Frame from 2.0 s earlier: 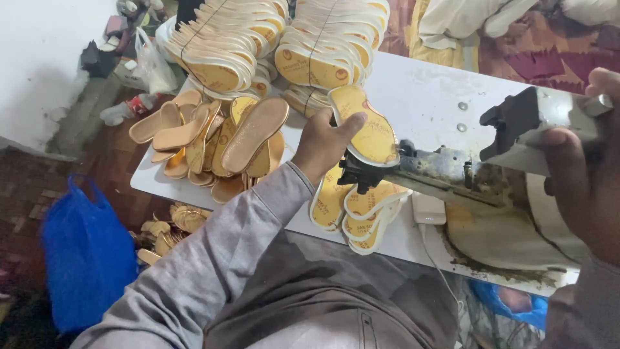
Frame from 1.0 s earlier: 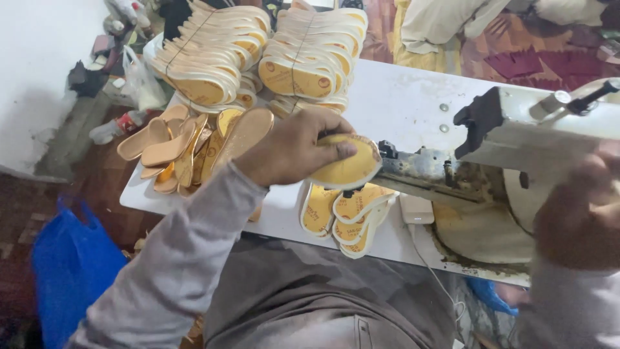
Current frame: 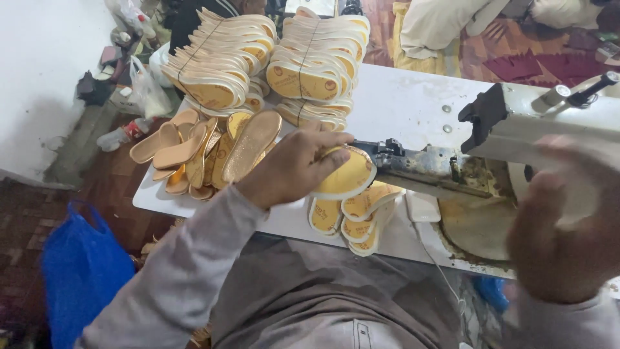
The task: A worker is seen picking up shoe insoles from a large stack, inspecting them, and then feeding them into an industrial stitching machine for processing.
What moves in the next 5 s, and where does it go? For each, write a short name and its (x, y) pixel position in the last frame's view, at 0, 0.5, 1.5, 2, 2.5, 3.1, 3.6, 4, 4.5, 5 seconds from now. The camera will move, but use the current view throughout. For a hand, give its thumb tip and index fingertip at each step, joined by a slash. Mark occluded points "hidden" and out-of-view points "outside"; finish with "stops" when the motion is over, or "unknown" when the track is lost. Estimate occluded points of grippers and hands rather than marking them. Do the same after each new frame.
yellow insole with gold backing: (339, 173) (347, 158) (369, 163) (350, 126) (333, 143) (355, 154) (374, 177) (334, 102) (251, 150) (251, 150)
yellow insole with gold backing: (325, 213) (325, 213) (325, 213) (325, 213) (325, 213) (325, 213) (325, 213) (325, 213) (324, 200) (299, 177)
left hand: (347, 156)/(353, 141) (372, 148)/(373, 143) (367, 153)/(348, 145) (358, 126)/(347, 131) (351, 148)/(307, 143) (374, 144)/(368, 144) (374, 167)/(335, 161) (324, 104)/(326, 109) (322, 200)/(316, 186) (319, 192)/(301, 175)
right hand: (542, 166)/(527, 161) (491, 136)/(521, 80) (497, 133)/(523, 70) (494, 132)/(520, 75) (496, 133)/(517, 75) (491, 133)/(525, 79) (494, 136)/(521, 74) (496, 132)/(522, 77) unknown

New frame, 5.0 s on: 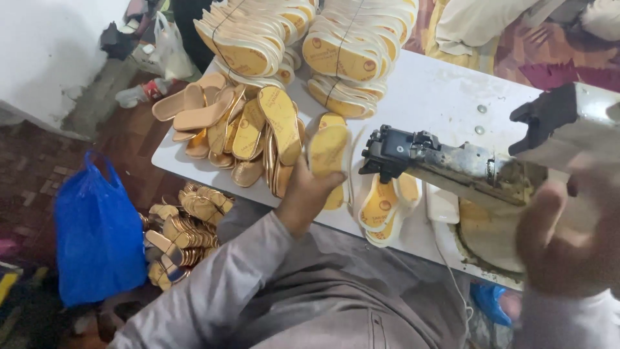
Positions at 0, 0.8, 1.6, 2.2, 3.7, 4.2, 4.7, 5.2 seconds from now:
yellow insole with gold backing: (328, 155) (339, 178) (337, 170) (331, 171) (408, 149) (403, 119) (368, 126) (389, 145)
left hand: (345, 173)/(326, 154) (350, 202)/(351, 174) (329, 178)/(340, 169) (335, 186)/(339, 166) (407, 139)/(397, 139) (402, 110)/(388, 111) (377, 134)/(366, 132) (406, 137)/(402, 133)

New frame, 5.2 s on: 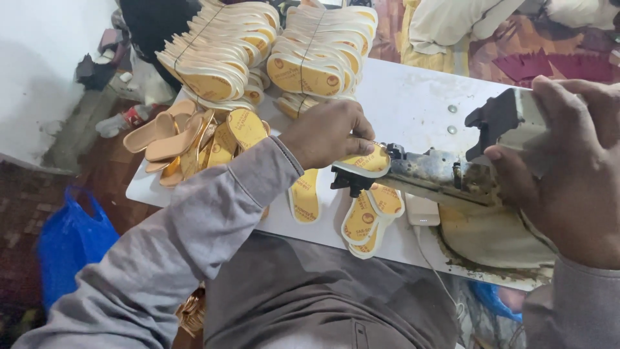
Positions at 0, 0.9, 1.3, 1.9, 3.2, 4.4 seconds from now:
yellow insole with gold backing: (356, 158) (368, 153) (334, 145) (358, 145) (220, 153) (220, 153)
yellow insole with gold backing: (304, 194) (304, 194) (304, 194) (304, 194) (304, 194) (376, 231)
left hand: (372, 149)/(369, 144) (367, 148)/(360, 133) (343, 142)/(338, 144) (372, 138)/(368, 126) (293, 163)/(280, 148) (372, 230)/(372, 218)
right hand: (495, 144)/(546, 83) (497, 142)/(544, 82) (496, 141)/(538, 79) (494, 142)/(544, 82) (501, 151)/(544, 82) (404, 243)/(369, 230)

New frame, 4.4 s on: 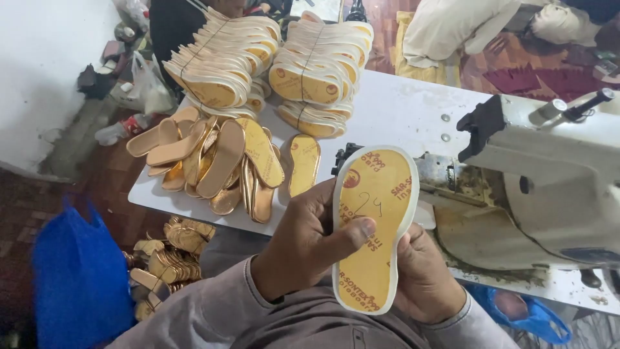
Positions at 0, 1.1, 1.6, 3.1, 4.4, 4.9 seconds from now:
yellow insole with gold backing: (373, 229) (368, 163) (352, 131) (366, 183) (354, 156) (365, 187)
left hand: (370, 224)/(370, 214) (372, 163)/(347, 138) (357, 130)/(343, 127) (376, 189)/(342, 171) (365, 150)/(360, 145) (369, 175)/(348, 154)
right hand: (399, 239)/(366, 228) (477, 142)/(517, 89) (483, 138)/(522, 88) stops

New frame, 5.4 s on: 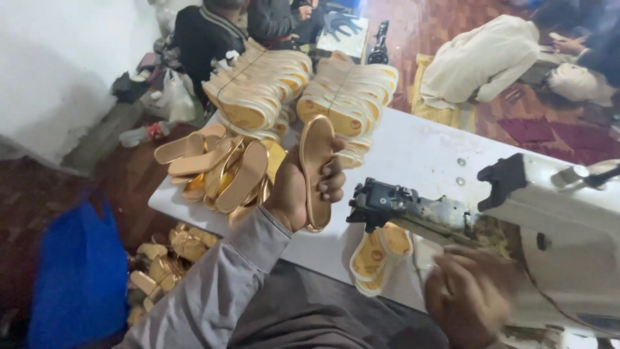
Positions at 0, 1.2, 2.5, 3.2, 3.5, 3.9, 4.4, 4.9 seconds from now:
yellow insole with gold backing: (316, 173) (259, 187) stops
yellow insole with gold backing: (394, 238) (369, 277) (385, 196) (357, 180) (365, 184) (372, 195) (385, 208) (356, 183)
left hand: (316, 148)/(341, 148) (363, 271)/(361, 255) (385, 193)/(365, 171) (367, 186)/(360, 193) (369, 184)/(339, 144) (387, 190)/(381, 187) (391, 213)/(370, 196) (370, 179)/(362, 183)
right hand: (438, 258)/(438, 252) (384, 286)/(360, 267) (492, 199)/(543, 155) (500, 202)/(545, 149) (497, 199)/(547, 156) (493, 197)/(546, 156) (498, 199)/(548, 156) (495, 198)/(542, 155)

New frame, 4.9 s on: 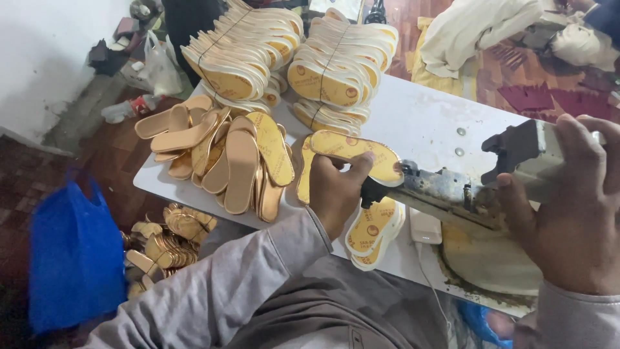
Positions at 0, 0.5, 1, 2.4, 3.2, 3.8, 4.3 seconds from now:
yellow insole with gold backing: (356, 156) (372, 160) (371, 193) (264, 144) stops
yellow insole with gold backing: (371, 225) (371, 225) (371, 225) (368, 253) (378, 237) (387, 246) (385, 177)
left hand: (371, 151)/(362, 156) (382, 153)/(376, 122) (390, 178)/(355, 171) (363, 261)/(361, 242) (389, 242)/(360, 241) (332, 223)/(295, 168) (380, 167)/(363, 172)
right hand: (507, 171)/(566, 123) (505, 171)/(567, 121) (509, 171)/(569, 123) (375, 261)/(389, 241) (387, 254)/(384, 259) (403, 257)/(400, 265) unknown

